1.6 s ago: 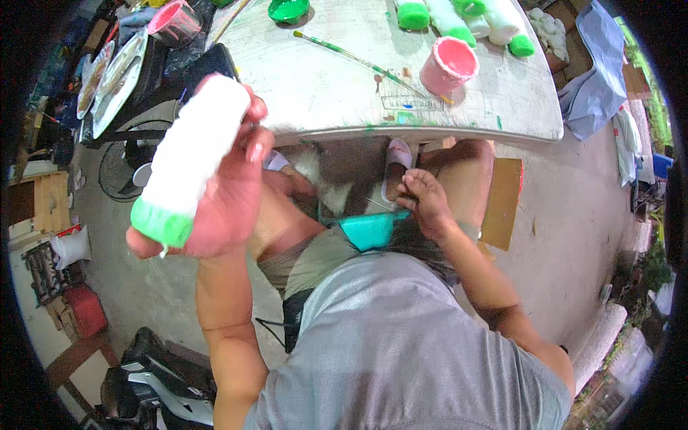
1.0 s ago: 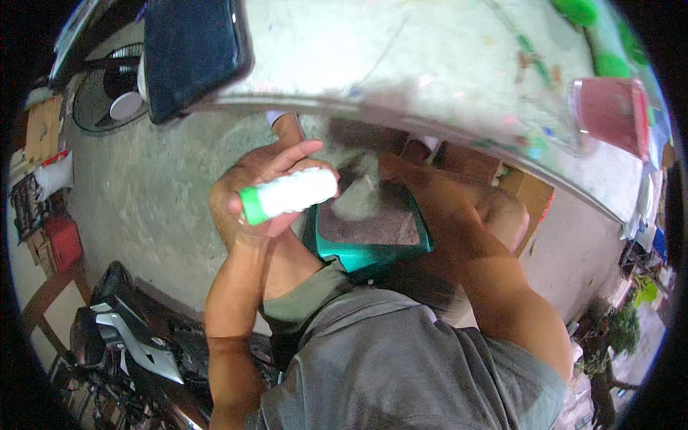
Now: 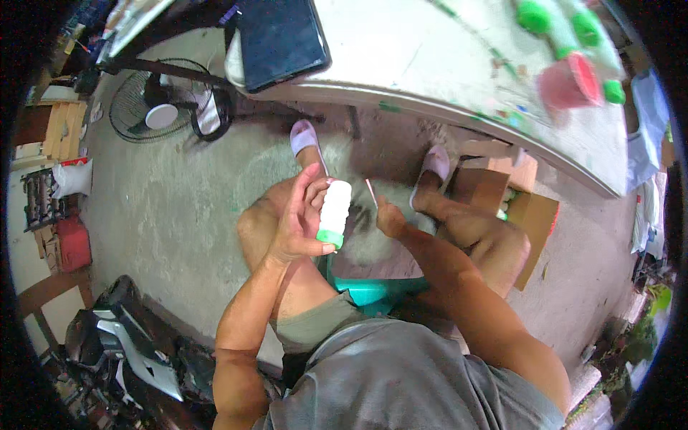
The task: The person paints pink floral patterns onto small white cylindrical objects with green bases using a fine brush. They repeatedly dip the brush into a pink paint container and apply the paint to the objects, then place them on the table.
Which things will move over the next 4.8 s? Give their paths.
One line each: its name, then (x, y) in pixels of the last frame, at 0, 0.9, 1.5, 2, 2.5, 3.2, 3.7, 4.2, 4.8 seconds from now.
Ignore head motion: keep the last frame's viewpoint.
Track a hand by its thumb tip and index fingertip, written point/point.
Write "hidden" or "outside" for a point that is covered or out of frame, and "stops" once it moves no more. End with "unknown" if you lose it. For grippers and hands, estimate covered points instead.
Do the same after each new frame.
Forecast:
white cylindrical candle with green base: (334, 214) (493, 382) (562, 359) (594, 375) hidden (603, 388) (665, 245) (645, 143) (659, 165)
pink paintbrush with clear handle: (374, 198) (566, 362) (606, 359) (608, 392) hidden hidden hidden hidden hidden
teal plastic stool: (374, 292) (374, 292) (374, 292) (374, 292) (374, 292) (374, 292) (379, 293) (398, 245) (413, 229)
left hand: (327, 247)/(315, 164) (444, 356)/(484, 271) (448, 304)/(435, 289) (436, 250)/(440, 228) (500, 309)/(501, 302) (492, 283)/(480, 283) (405, 227)/(398, 229) (415, 217)/(410, 218) (564, 204)/(639, 112)
right hand: (380, 218)/(380, 199) (451, 387)/(548, 382) (518, 356)/(594, 372) (560, 373)/(617, 384) unknown

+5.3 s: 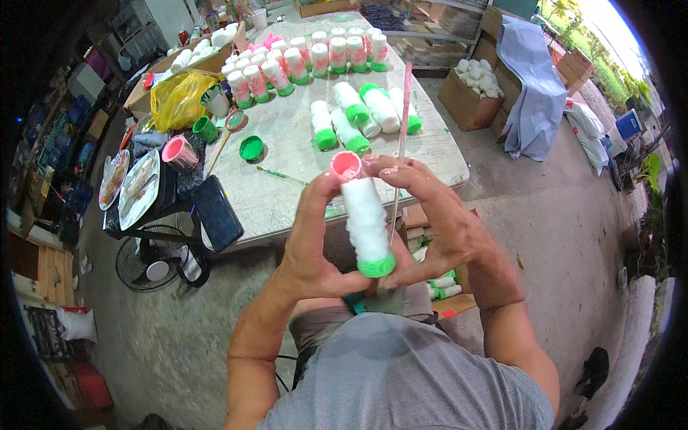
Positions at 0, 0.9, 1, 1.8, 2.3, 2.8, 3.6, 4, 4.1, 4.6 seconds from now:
white cylindrical candle with green base: (367, 226) (320, 208) (317, 206) (324, 196) (327, 198) (327, 199) (325, 196) (320, 200) (320, 206) (327, 207)
pink paintbrush with clear handle: (401, 156) (445, 154) (444, 148) (375, 149) (406, 135) (415, 166) (411, 173) (393, 194) (395, 200) (401, 198)
left hand: (371, 268)/(331, 169) (336, 251)/(290, 166) (333, 248)/(286, 164) (340, 233)/(292, 158) (335, 232)/(302, 158) (332, 235)/(302, 157) (335, 232)/(290, 155) (337, 227)/(284, 168) (341, 230)/(282, 174) (352, 242)/(277, 172)
right hand: (391, 270)/(382, 173) (434, 198)/(436, 164) (441, 186)/(440, 159) (362, 160)/(367, 152) (393, 135)/(400, 134) (412, 173)/(412, 164) (424, 170)/(418, 165) (400, 194)/(401, 188) (403, 197)/(404, 191) (408, 192)/(408, 188)

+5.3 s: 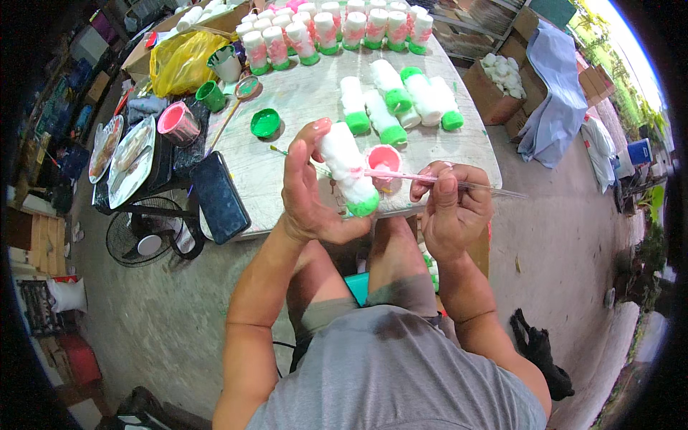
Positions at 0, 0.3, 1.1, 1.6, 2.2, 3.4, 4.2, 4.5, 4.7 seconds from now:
white cylindrical candle with green base: (348, 169) (352, 176) (356, 177) (358, 180) stops
pink paintbrush with clear handle: (441, 182) (435, 173) (440, 186) (450, 157) (419, 205) (438, 196) (447, 172) (448, 180) (437, 196)
left hand: (368, 206)/(298, 139) (374, 217)/(306, 143) (373, 212)/(314, 140) (373, 213)/(322, 141) (373, 217)/(333, 137) (376, 217)/(342, 143) (376, 215)/(342, 137) stops
right hand: (447, 179)/(447, 174) (440, 171)/(443, 164) (435, 185)/(440, 175) (453, 154)/(449, 151) (404, 204)/(419, 199) (418, 193)/(436, 185) (448, 170)/(447, 166) (441, 181)/(447, 173) (424, 192)/(437, 181)

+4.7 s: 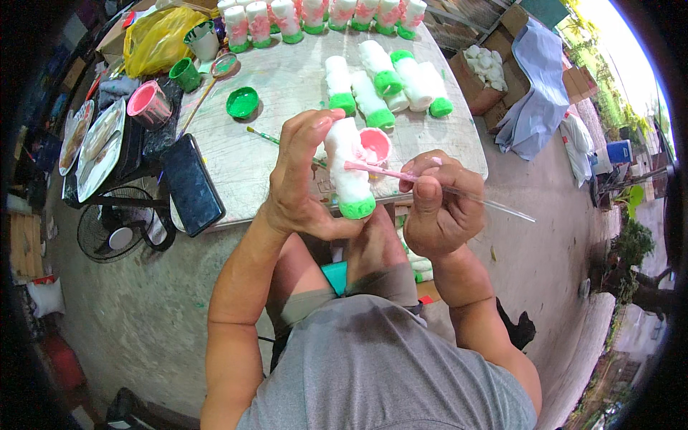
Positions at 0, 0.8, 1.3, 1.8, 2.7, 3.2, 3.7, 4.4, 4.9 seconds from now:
white cylindrical candle with green base: (349, 168) (344, 165) (348, 166) (349, 168) (347, 165) (347, 161) (350, 163) (350, 166) (326, 149)
pink paintbrush with clear handle: (435, 185) (431, 202) (439, 200) (443, 165) (447, 162) (440, 153) (439, 146) (446, 141) (454, 150)
left hand: (362, 202)/(331, 115) (360, 205)/(316, 111) (363, 203)/(324, 112) (363, 205)/(325, 114) (362, 202)/(321, 113) (363, 202)/(315, 119) (361, 204)/(318, 124) (362, 209)/(321, 129) (358, 189)/(283, 111)
right hand: (422, 180)/(435, 169) (410, 202)/(427, 192) (416, 201)/(428, 188) (444, 160)/(443, 157) (441, 161)/(441, 153) (439, 149)/(437, 144) (445, 138)/(439, 136) (453, 133)/(443, 133) (427, 144)/(433, 143)

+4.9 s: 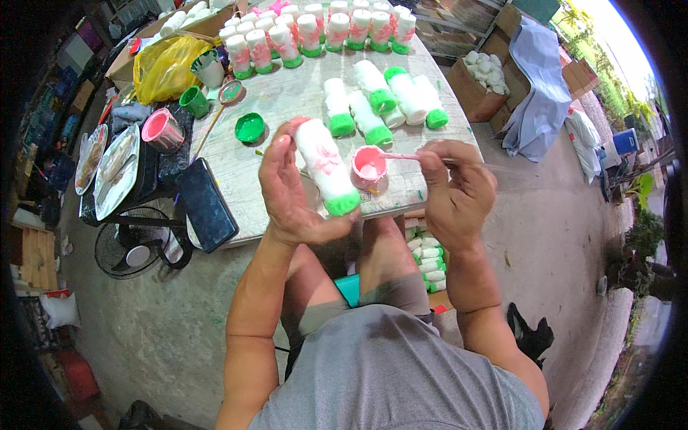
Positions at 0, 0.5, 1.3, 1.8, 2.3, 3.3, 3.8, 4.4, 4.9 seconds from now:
white cylindrical candle with green base: (327, 168) (332, 164) (343, 171) stops
pink paintbrush with clear handle: (445, 160) (421, 157) (466, 161) (436, 172) (436, 176) (436, 176) (429, 197) (432, 179) (431, 174)
left hand: (360, 203)/(285, 136) (355, 198)/(291, 131) (366, 203)/(298, 143) (364, 206)/(311, 147) (362, 201)/(313, 146) (365, 204)/(316, 149) (364, 198)/(324, 151) (363, 197)/(323, 148) (361, 198)/(315, 144)
right hand: (419, 157)/(426, 155) (400, 165)/(402, 155) (464, 158)/(461, 156) (438, 175)/(435, 163) (430, 183)/(434, 167) (428, 177)/(432, 166) (408, 188)/(413, 189) (431, 176)/(426, 171) (432, 170)/(427, 167)

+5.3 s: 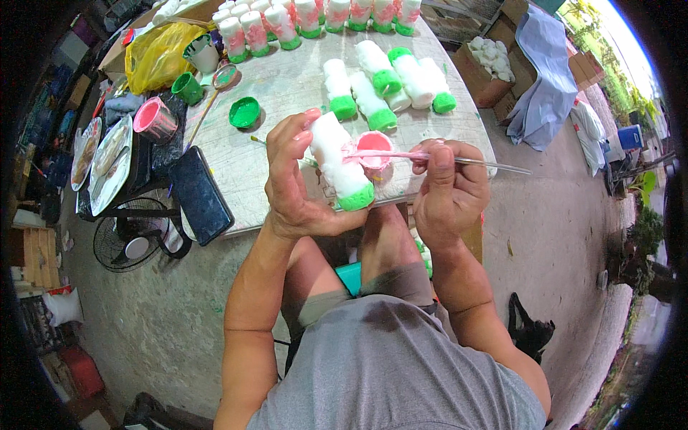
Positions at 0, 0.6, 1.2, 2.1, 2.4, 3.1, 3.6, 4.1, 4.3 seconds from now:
pink paintbrush with clear handle: (435, 158) (432, 161) (446, 163) (441, 168) (442, 163) (438, 173) (455, 161) (452, 151) (447, 149)
left hand: (362, 190)/(307, 129) (366, 199)/(303, 130) (365, 195)/(314, 141) (363, 197)/(312, 140) (365, 195)/(317, 140) (365, 196)/(318, 140) (361, 200)/(299, 133) (363, 208)/(304, 121) (366, 215)/(304, 127)
right hand: (437, 156)/(434, 150) (437, 158)/(432, 152) (438, 157)/(437, 147) (439, 166)/(439, 155) (435, 165)/(436, 151) (428, 173)/(434, 158) (460, 164)/(457, 151) (458, 150)/(451, 141) (453, 147)/(448, 137)

